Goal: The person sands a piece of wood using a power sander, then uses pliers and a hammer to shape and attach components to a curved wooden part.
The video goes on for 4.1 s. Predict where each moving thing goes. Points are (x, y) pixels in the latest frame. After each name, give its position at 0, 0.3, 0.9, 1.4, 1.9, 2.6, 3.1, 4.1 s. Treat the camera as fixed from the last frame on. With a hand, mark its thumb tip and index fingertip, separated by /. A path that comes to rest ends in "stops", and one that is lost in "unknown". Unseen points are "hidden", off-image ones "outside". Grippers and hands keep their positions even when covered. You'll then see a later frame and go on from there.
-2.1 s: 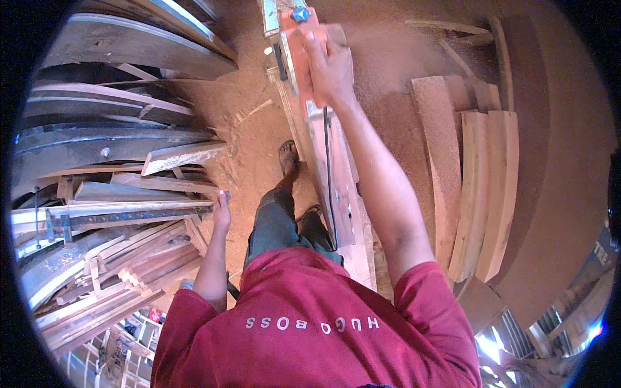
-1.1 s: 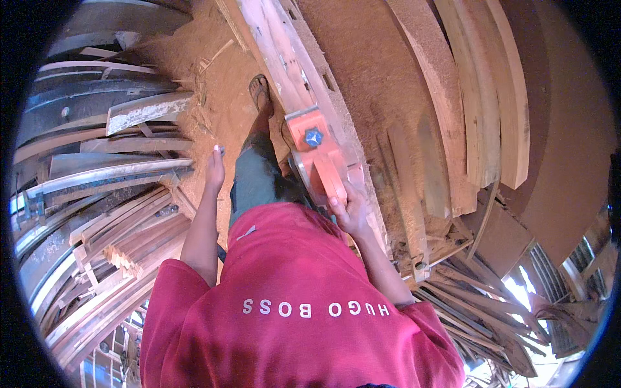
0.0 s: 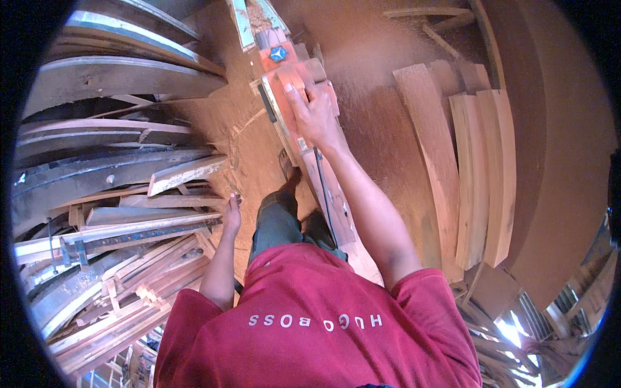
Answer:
orange electric hand planer: (291, 89) (278, 47) (387, 242) (415, 312) (416, 304) (419, 301) (416, 302) (412, 296)
short thick wooden plank: (315, 155) (315, 155) (315, 155) (327, 177) (343, 289) (334, 298) (336, 295) (319, 216)
left hand: (231, 194)/(238, 195) (228, 192)/(235, 195) (291, 198)/(288, 192) (358, 219)/(324, 205) (319, 312)/(338, 290) (303, 344)/(328, 326) (304, 344)/(329, 326) (319, 247)/(313, 230)
right hand: (286, 89)/(294, 92) (271, 31)/(275, 25) (404, 248)/(405, 233) (427, 318)/(422, 314) (429, 309)/(424, 306) (433, 307)/(428, 302) (431, 307)/(426, 307) (422, 300)/(417, 300)

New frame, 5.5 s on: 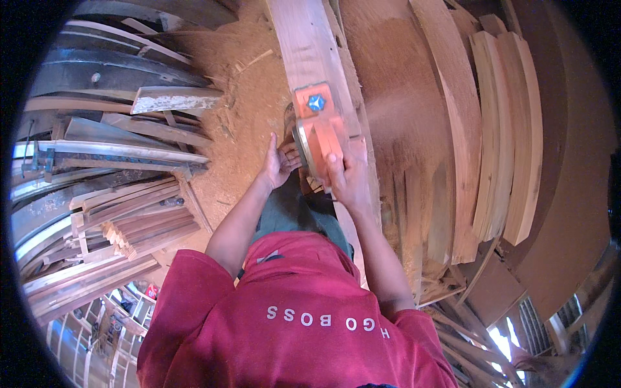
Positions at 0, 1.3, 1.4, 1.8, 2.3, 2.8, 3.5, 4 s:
orange electric hand planer: (323, 139) (333, 88) (326, 61) outside outside (343, 159) (337, 99) outside
short thick wooden plank: (312, 68) (305, 46) (300, 47) (302, 65) (306, 54) (314, 77) (304, 45) (302, 66)
left hand: (271, 133)/(301, 143) (291, 138)/(302, 143) (305, 148)/(300, 140) (308, 156)/(299, 138) (307, 161)/(305, 142) (273, 121)/(299, 127) (277, 123)/(302, 131) (308, 145)/(302, 130)
right hand: (328, 156)/(332, 143) (342, 93)/(342, 86) (333, 61)/(333, 63) outside outside (351, 178)/(354, 158) (344, 112)/(343, 104) outside

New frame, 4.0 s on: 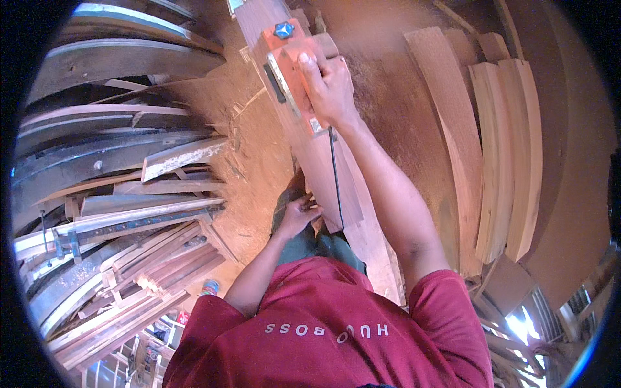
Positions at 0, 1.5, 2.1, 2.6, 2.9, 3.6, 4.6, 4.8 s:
orange electric hand planer: (297, 71) (326, 185) (256, 27) (345, 125) (420, 274) (427, 279) (426, 276) (426, 272)
short thick wooden plank: (303, 126) (303, 108) (309, 116) (313, 128) (315, 143) (362, 279) (366, 284) (364, 289)
left hand: (323, 209)/(314, 190) (287, 190)/(319, 195) (292, 188)/(323, 200) (316, 202)/(323, 195) (329, 218)/(327, 208) (310, 303)/(329, 282) (310, 310)/(329, 282) (308, 309)/(328, 289)
right hand: (302, 57)/(306, 73) (334, 207)/(330, 203) (252, 8)/(264, 22) (355, 119)/(356, 104) (430, 276)/(429, 275) (437, 291)/(432, 290) (436, 287)/(433, 286) (435, 285)/(432, 283)

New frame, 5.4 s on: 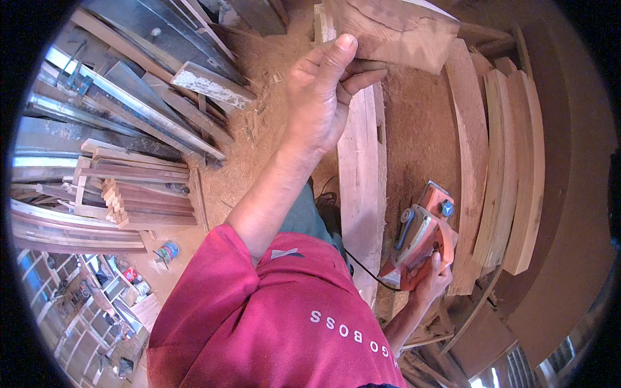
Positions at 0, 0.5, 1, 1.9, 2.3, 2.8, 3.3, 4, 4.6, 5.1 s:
orange electric hand planer: (423, 238) (421, 235) (391, 200) (367, 134) (361, 196) (365, 97) (344, 191) (363, 100) (360, 22) outside
short thick wooden plank: (393, 24) (401, 44) (349, 87) (342, 73) (343, 88) (339, 83) (340, 92) (341, 66) (336, 81) (341, 74)
left hand: (341, 41)/(362, 43) (338, 44)/(368, 50) (325, 134)/(328, 142) (304, 129)/(320, 139) (301, 128)/(321, 139) (302, 126)/(323, 138) (291, 124)/(318, 138) (301, 126)/(319, 139) (330, 154)/(326, 142) (328, 158)/(326, 146)
right hand: (438, 254)/(428, 259) (435, 254)/(426, 257) (405, 228)/(390, 225) (377, 143)/(380, 130) (369, 219)/(366, 210) (375, 91)/(372, 106) (346, 219)/(344, 214) (375, 101)/(369, 113) (369, 15)/(367, 36) outside

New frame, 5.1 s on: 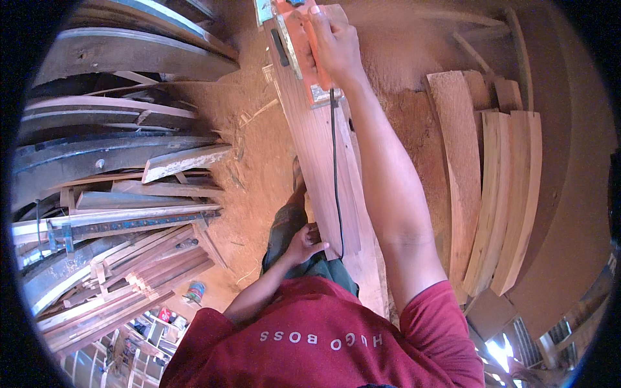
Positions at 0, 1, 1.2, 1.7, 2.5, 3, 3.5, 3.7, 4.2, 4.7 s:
orange electric hand planer: (306, 41) (357, 270) (359, 276) (351, 241) (332, 131) (312, 53) (317, 92) (325, 193) (346, 274) (331, 218)
short thick wooden plank: (317, 136) (338, 223) (343, 227) (334, 196) (323, 173) (320, 142) (322, 173) (327, 224) (335, 212) (321, 160)
left hand: (327, 245)/(321, 225) (293, 218)/(318, 220) (293, 218)/(318, 219) (292, 218)/(317, 225) (325, 238)/(319, 217) (325, 241)/(318, 217) (314, 230)/(317, 220) (287, 212)/(313, 214) (284, 203)/(317, 210) (288, 204)/(320, 213)
right hand: (313, 11)/(311, 36) (368, 291)/(359, 283) (368, 298)/(360, 289) (359, 264)/(354, 251) (337, 129)/(329, 136) (315, 26)/(313, 30) (301, 2)/(295, 20) (340, 187)/(336, 169) (353, 300)/(348, 290) (340, 241)/(334, 233)

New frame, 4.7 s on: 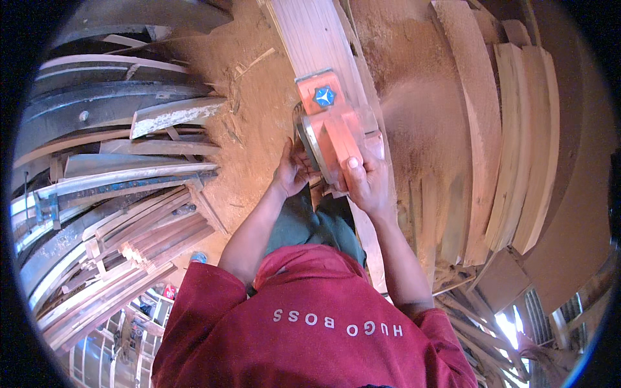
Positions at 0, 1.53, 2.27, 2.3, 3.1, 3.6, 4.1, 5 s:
orange electric hand planer: (334, 133) (372, 31) (310, 307) (305, 305) (259, 282) (250, 272) (289, 306) (375, 321)
short thick wooden plank: (318, 60) (313, 30) (340, 122) (348, 137) (524, 238) (522, 208) (522, 219) (523, 223)
left hand: (285, 138)/(322, 147) (284, 109)/(273, 91) (294, 104)/(353, 101) (298, 118)/(356, 114) (512, 205)/(540, 215) (525, 183)/(534, 178) (513, 193)/(529, 193) (378, 250)/(382, 248)
right hand: (346, 158)/(338, 155) (372, 20)/(377, 18) (324, 314)/(314, 314) (316, 312)/(305, 312) (263, 293)/(259, 285) (254, 284)/(247, 275) (292, 309)/(291, 311) (363, 330)/(371, 325)

